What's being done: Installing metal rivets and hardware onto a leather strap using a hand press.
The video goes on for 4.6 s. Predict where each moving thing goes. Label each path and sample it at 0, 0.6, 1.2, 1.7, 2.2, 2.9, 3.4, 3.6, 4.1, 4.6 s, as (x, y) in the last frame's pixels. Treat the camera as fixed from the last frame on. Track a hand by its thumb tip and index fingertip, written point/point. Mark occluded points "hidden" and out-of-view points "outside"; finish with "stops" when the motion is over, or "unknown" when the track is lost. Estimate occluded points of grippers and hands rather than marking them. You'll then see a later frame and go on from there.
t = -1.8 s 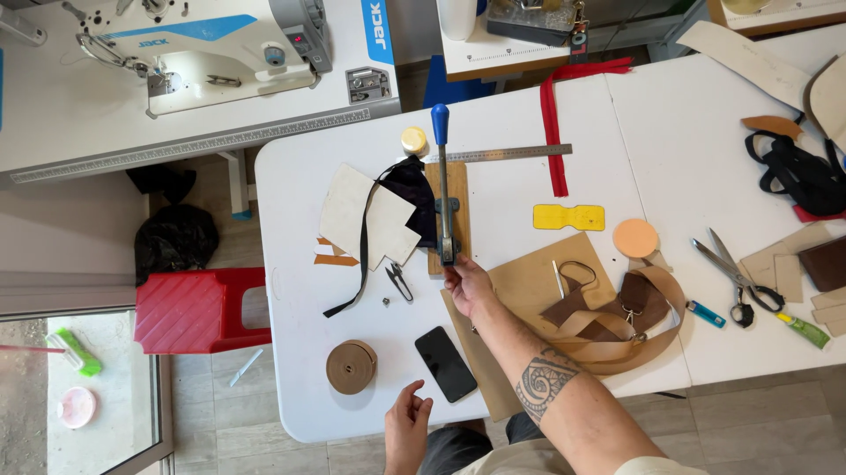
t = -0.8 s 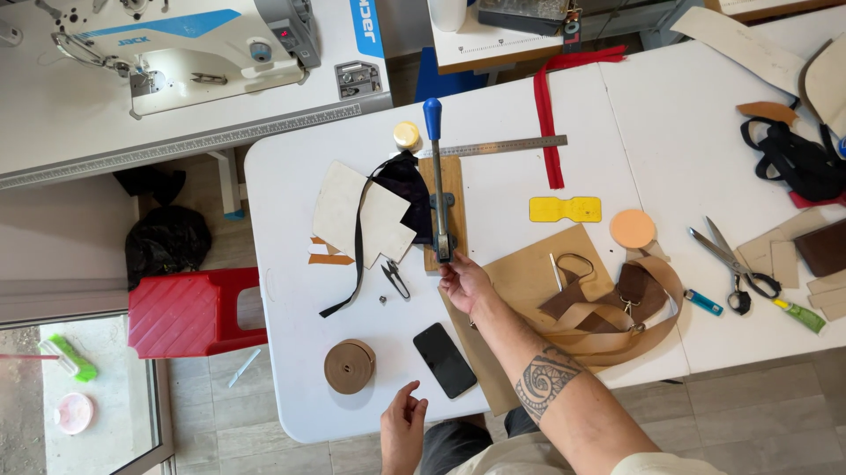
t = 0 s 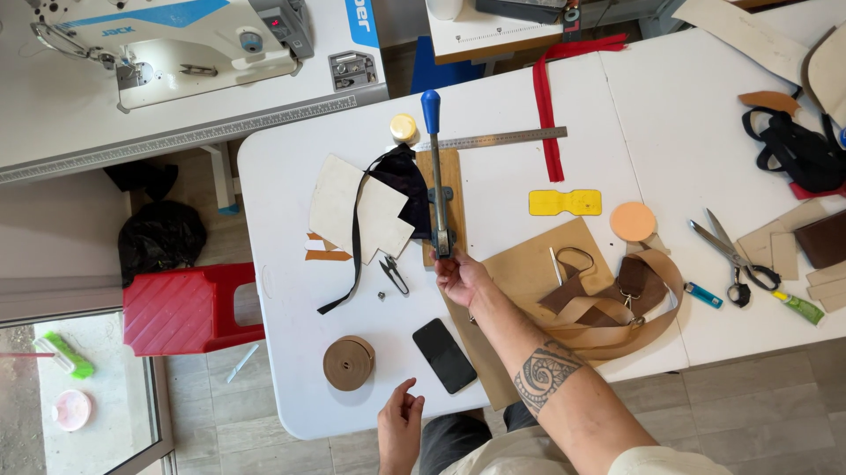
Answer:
right hand: (454, 244)/(438, 248) (448, 253)/(441, 251) (452, 251)/(446, 250) (452, 252)/(447, 250) (451, 250)/(448, 249) (474, 235)/(454, 253) (476, 241)/(455, 265) (478, 239)/(451, 261) (478, 240)/(456, 268) (478, 241)/(462, 268)

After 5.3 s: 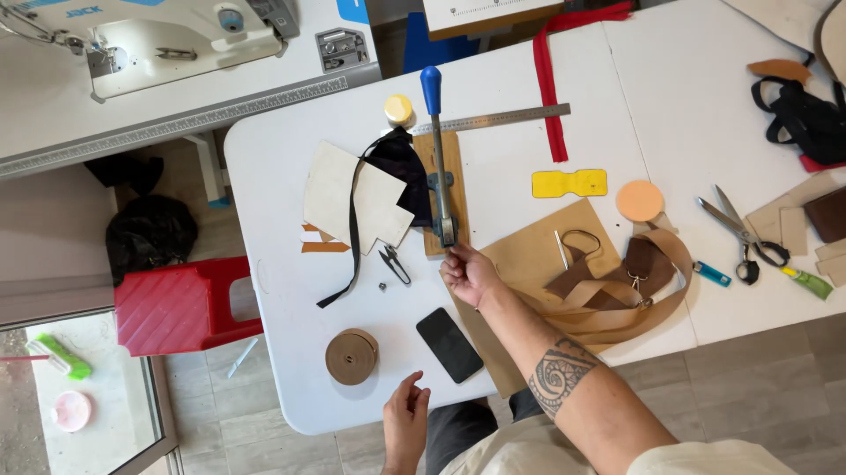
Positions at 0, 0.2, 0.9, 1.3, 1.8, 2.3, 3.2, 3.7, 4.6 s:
tan strap with metal hardware: (617, 296) (617, 296) (617, 296) (617, 296) (617, 296) (617, 296) (617, 296) (610, 308) (577, 295)
left hand: (426, 392)/(423, 374) (424, 393)/(421, 376) (425, 395)/(421, 380) (426, 395)/(422, 380) (443, 311)/(437, 294) (421, 246)/(425, 239) (466, 283)/(468, 279) (497, 304)/(491, 273) (493, 297)/(487, 301)
right hand: (453, 244)/(453, 244) (458, 237)/(451, 246) (453, 238)/(450, 252) (462, 238)/(458, 253) (547, 389)/(557, 402) (653, 372)/(646, 375) (627, 356)/(622, 354) (522, 289)/(519, 275) (517, 280)/(512, 269)

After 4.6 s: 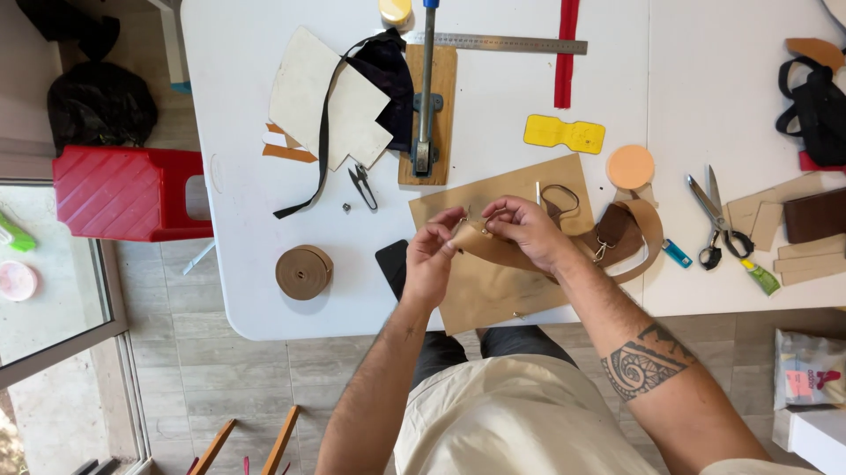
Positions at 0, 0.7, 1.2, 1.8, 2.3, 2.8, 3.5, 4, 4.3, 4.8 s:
hand press with blue-handled lever: (426, 116) (426, 116) (426, 116) (426, 116) (426, 116) (426, 116) (350, 144) (402, 137) (411, 137) (430, 143)
tan strap with metal hardware: (542, 253) (543, 257) (517, 258) (492, 233) (488, 225) (493, 224) (508, 228) (516, 229) (509, 228) (523, 217)
left hand: (456, 241)/(449, 244) (472, 257)/(480, 224) (451, 230)/(456, 216) (433, 191)/(434, 175) (425, 174)/(425, 156) (431, 176)/(440, 162) (423, 177)/(429, 167) (424, 179)/(429, 167) (411, 174)/(421, 164) (441, 59)/(438, 66)
right hand: (485, 228)/(483, 216) (486, 250)/(480, 233) (463, 221)/(455, 211) (431, 187)/(436, 165) (422, 151)/(431, 136) (434, 115)/(440, 112) (437, 265)/(427, 237) (448, 304)/(448, 255) (449, 301)/(454, 258) (458, 305)/(463, 278)

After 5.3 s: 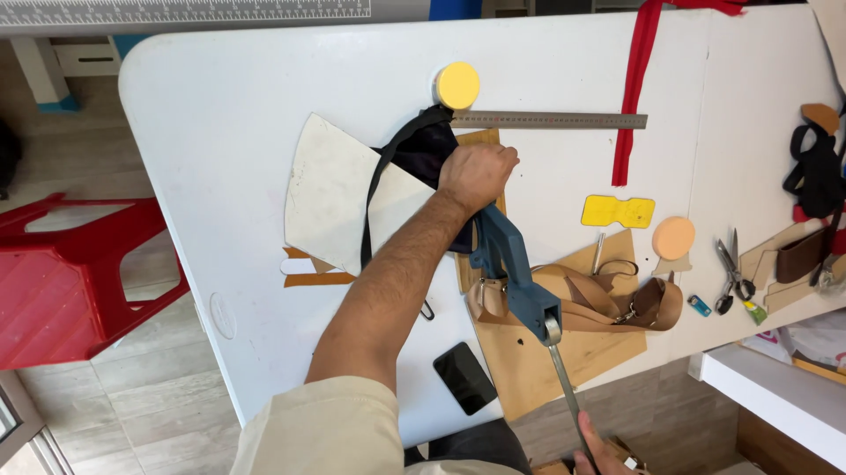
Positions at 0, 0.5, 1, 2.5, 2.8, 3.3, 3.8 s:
hand press with blue-handled lever: (514, 264) (516, 254) (510, 267) (507, 281) stops
left hand: (510, 160)/(499, 165) (515, 160)/(503, 164) (501, 320)/(503, 316) (492, 283)/(489, 281) (491, 284)/(487, 281) (483, 284)/(482, 276) (479, 329)/(482, 305)
right hand: (577, 450)/(581, 416) (555, 437)/(564, 406) (558, 445)/(564, 404) outside/(606, 425) outside/(603, 422) stops

